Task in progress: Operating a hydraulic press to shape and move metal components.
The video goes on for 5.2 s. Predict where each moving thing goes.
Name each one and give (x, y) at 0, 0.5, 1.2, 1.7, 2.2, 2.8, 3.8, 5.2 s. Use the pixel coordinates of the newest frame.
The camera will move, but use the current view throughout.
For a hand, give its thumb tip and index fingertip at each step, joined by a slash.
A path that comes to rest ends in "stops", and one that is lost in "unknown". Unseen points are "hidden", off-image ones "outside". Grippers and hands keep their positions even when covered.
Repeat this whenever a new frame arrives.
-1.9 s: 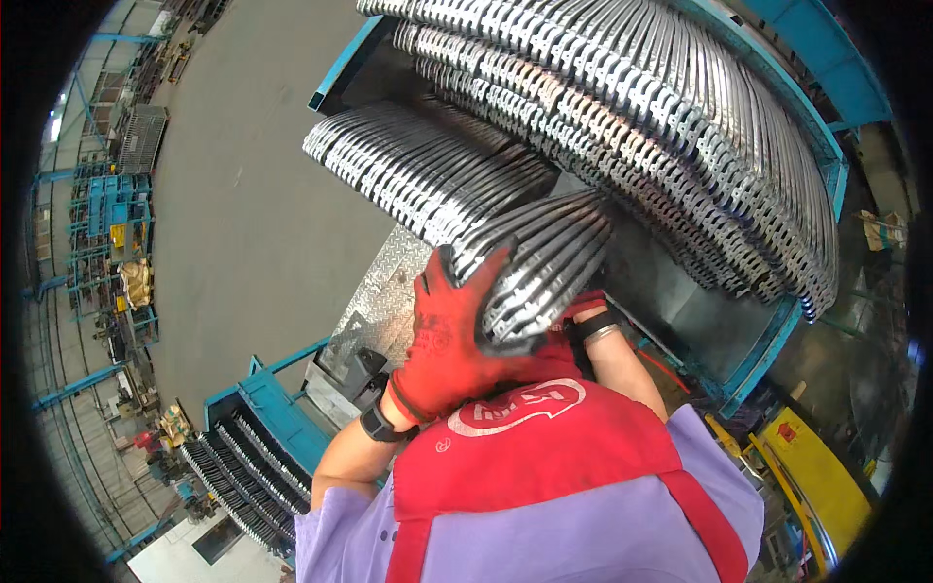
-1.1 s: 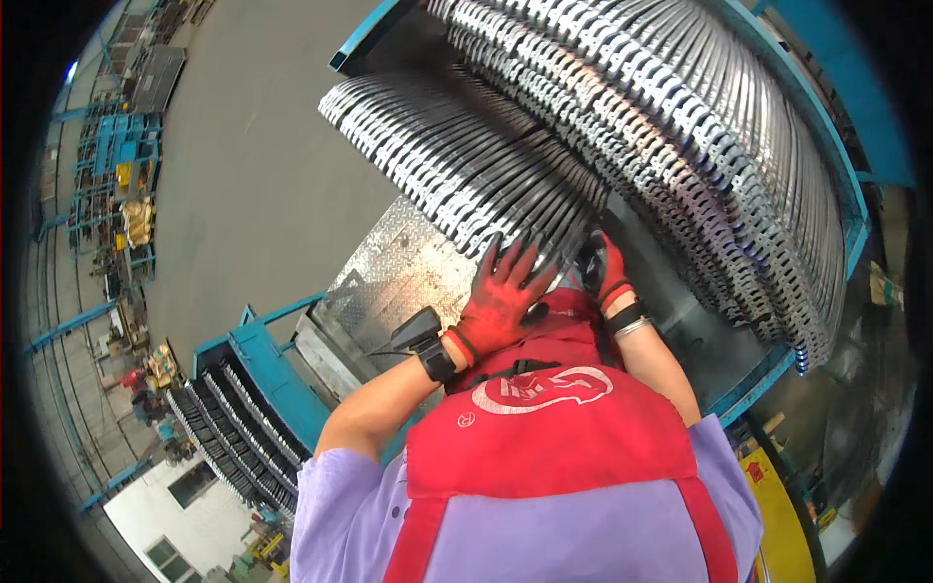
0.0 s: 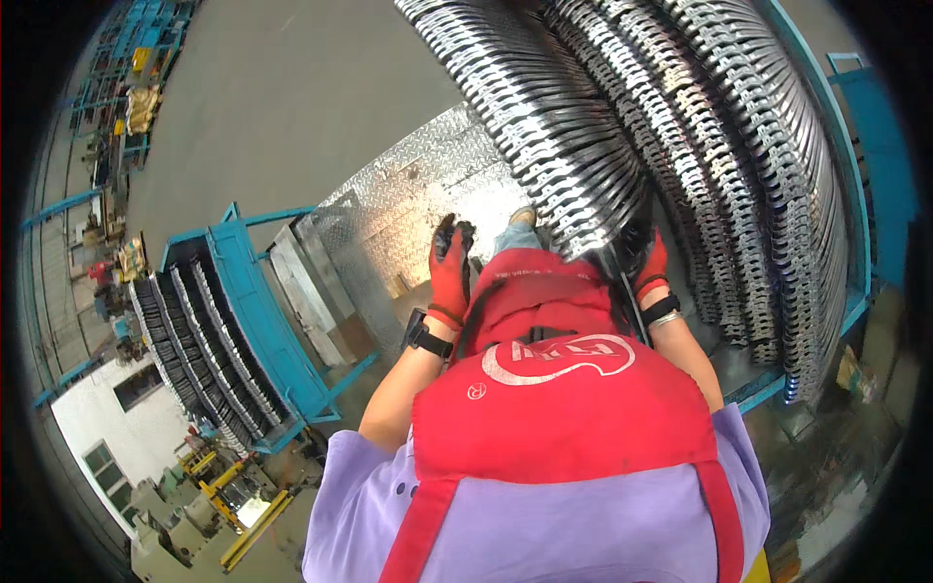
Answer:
curved stamped metal bracket: hidden hidden (382, 522) (382, 522) (382, 522) (382, 522) (386, 517) outside
left hand: (457, 233)/(454, 219) (444, 278)/(433, 274) (427, 356)/(418, 352) (366, 421)/(366, 420) (366, 456)/(377, 455) (448, 477)/(469, 481) (495, 423)/(499, 413) (519, 394)/(520, 384)
right hand: (651, 222)/(631, 218) (610, 273)/(601, 274) (421, 270)/(426, 282) (320, 337)/(333, 342) (319, 427)/(324, 429) (370, 477)/(376, 477) (378, 496)/(391, 524) outside

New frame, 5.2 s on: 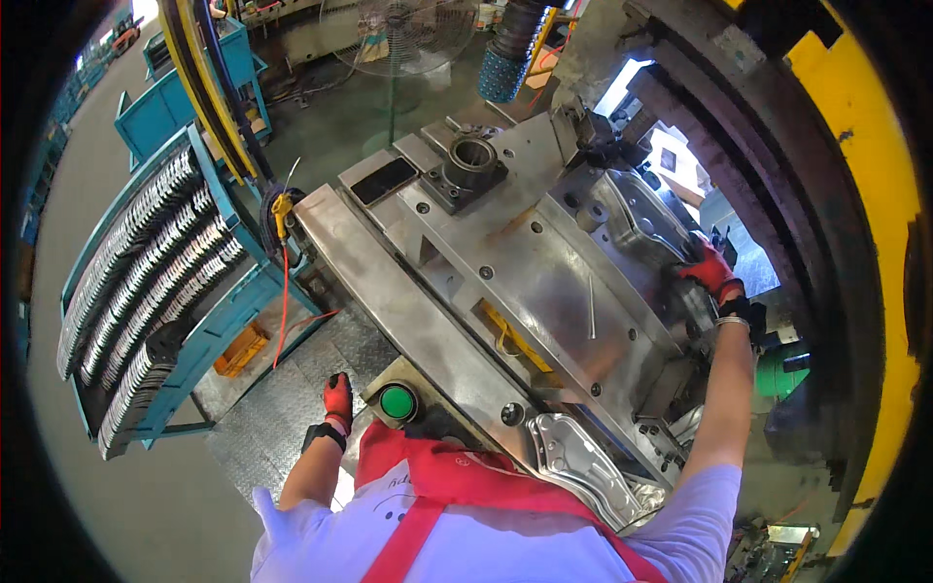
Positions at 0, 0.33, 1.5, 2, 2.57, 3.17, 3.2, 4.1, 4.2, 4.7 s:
left hand: (339, 374)/(341, 375) (345, 369)/(349, 374) (389, 395)/(379, 367) (385, 396)/(372, 363) (514, 353)/(530, 316) (672, 281)/(686, 246) (673, 280)/(687, 246) (674, 278)/(685, 246) (673, 277)/(685, 246) (673, 285)/(707, 248)
right hand: (680, 274)/(692, 234) (666, 275)/(692, 233) (498, 500)/(530, 497) (505, 501)/(535, 494) (508, 497)/(534, 493) (500, 526)/(511, 533) (501, 527)/(512, 534) (527, 511)/(541, 508) (525, 511)/(539, 508) (524, 516)/(533, 513)

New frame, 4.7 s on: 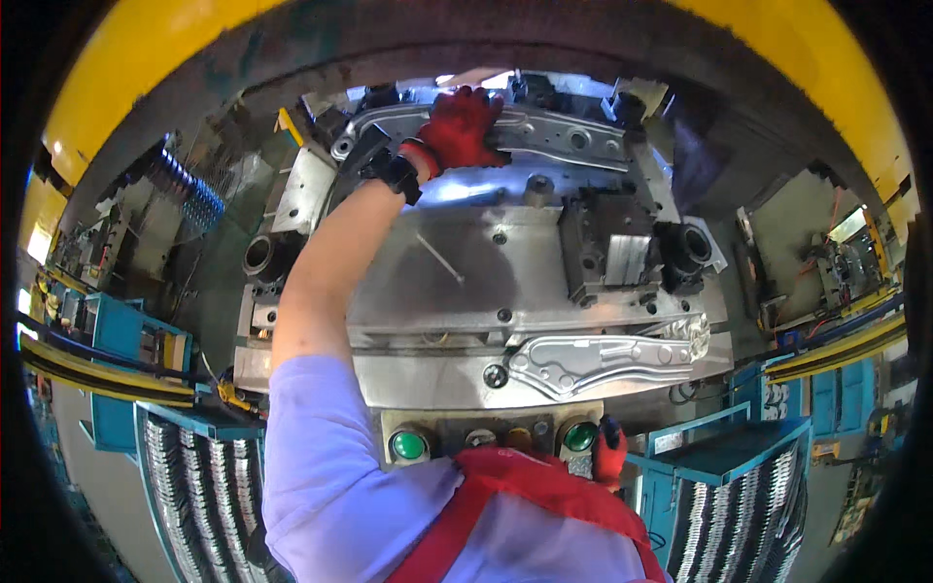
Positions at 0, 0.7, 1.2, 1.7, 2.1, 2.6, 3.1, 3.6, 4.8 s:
curved stamped metal bracket: (488, 133) (395, 388) (406, 362) (396, 371) (407, 370) stops
curved stamped metal bracket: (602, 359) (598, 354) (602, 349) (585, 362) (476, 157) (490, 121) (501, 119) (475, 136) hidden
left hand: (500, 160)/(497, 102) (394, 417)/(391, 366) (399, 388)/(398, 346) (426, 402)/(408, 373) (422, 387)/(406, 360) (394, 398)/(376, 380) (385, 404)/(365, 387) (409, 432)/(392, 422) (413, 439)/(390, 428)
right hand: (600, 430)/(606, 420) (612, 380)/(616, 327) (615, 378)/(615, 321) (596, 396)/(597, 321) (499, 210)/(486, 119) (505, 149)/(492, 98) (512, 151)/(504, 97) (584, 386)/(591, 357) (581, 426)/(594, 409)

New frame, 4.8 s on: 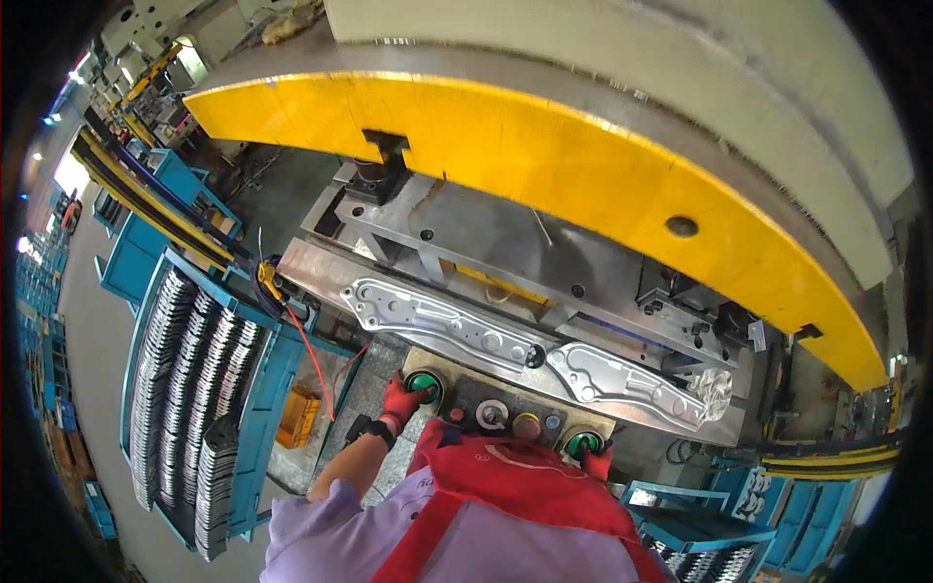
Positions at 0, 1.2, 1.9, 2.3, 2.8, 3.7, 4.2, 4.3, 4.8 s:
curved stamped metal bracket: hidden (632, 151) (635, 147) (598, 150) (425, 321) (441, 321) stops
thin metal rod: (542, 229) (542, 229) (542, 229) (542, 229) (542, 229) (550, 124) (519, 98) stops
left hand: (425, 392)/(407, 373) (628, 164)/(627, 126) (630, 161)/(628, 130) (598, 178)/(617, 115) (417, 348)/(432, 287) (439, 342)/(454, 299) stops
right hand: (582, 445)/(599, 434) (584, 468)/(598, 470) (584, 474)/(593, 477) (601, 475)/(606, 475) (649, 390)/(657, 367) (586, 154)/(591, 147) (550, 87)/(548, 81) (545, 80)/(539, 74) (525, 82)/(533, 79)

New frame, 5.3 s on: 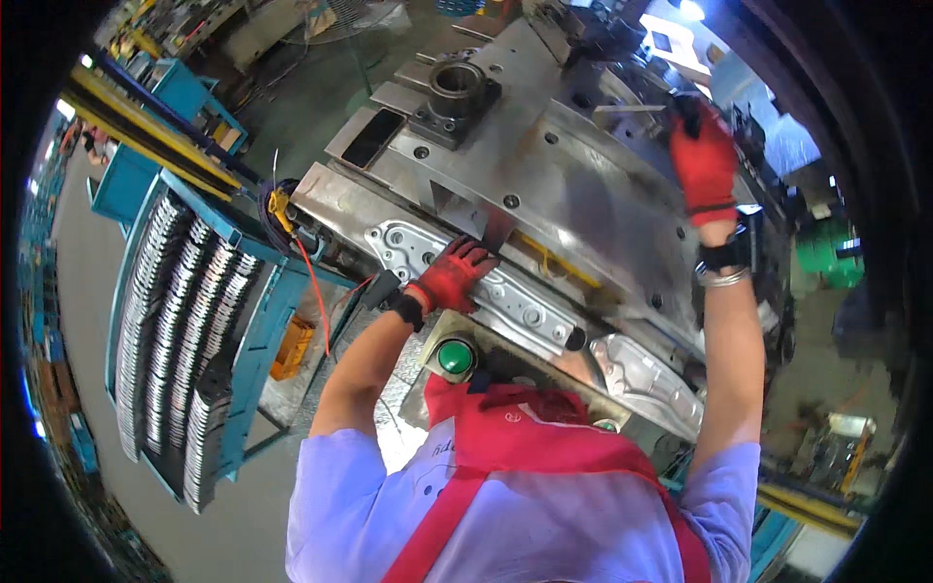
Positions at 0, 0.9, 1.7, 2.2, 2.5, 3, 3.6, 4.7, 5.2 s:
curved stamped metal bracket: (659, 385) (652, 377) (719, 214) (710, 135) (701, 127) (705, 142) stops
thin metal rod: (631, 108) (628, 204) stops
left hand: (471, 308)/(498, 261) (458, 294)/(485, 242) (470, 297)/(492, 249) (478, 309)/(500, 258) (474, 311)/(498, 259) (488, 312)/(506, 262) (466, 339)/(444, 317) (463, 345)/(446, 323) (693, 205)/(714, 155)
right hand: (676, 112)/(684, 104) (633, 401)/(668, 362) (705, 286)/(762, 209) (716, 173)/(732, 119) (704, 166)/(716, 117) (686, 184)/(710, 136) (607, 366)/(625, 357) (596, 377)/(618, 367) (587, 430)/(616, 426)

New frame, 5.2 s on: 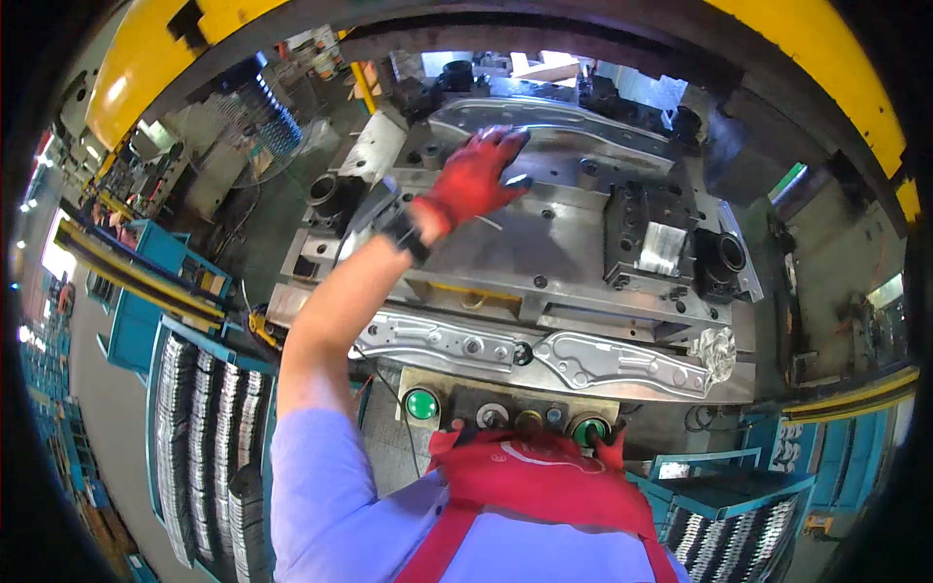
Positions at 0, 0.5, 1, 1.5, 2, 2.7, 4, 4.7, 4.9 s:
curved stamped metal bracket: (554, 124) (556, 131) (554, 130) (548, 132) (541, 117) (409, 345) (422, 337) stops
curved stamped metal bracket: (624, 361) (624, 361) (624, 361) (624, 361) (624, 361) (619, 361) (525, 139) (548, 121) (540, 123)
left hand: (524, 188)/(520, 136) (550, 148)/(543, 108) (548, 149)/(543, 111) (548, 150)/(543, 115) (545, 139)/(545, 98) (392, 369)/(405, 310) (415, 358)/(426, 316) stops
right hand: (589, 437)/(622, 421) (609, 469)/(630, 469) (617, 443)/(634, 437) (607, 422)/(626, 408) (605, 425)/(622, 412) (619, 390)/(635, 340) (548, 191)/(547, 107) (562, 150)/(555, 100) (559, 153)/(554, 97)

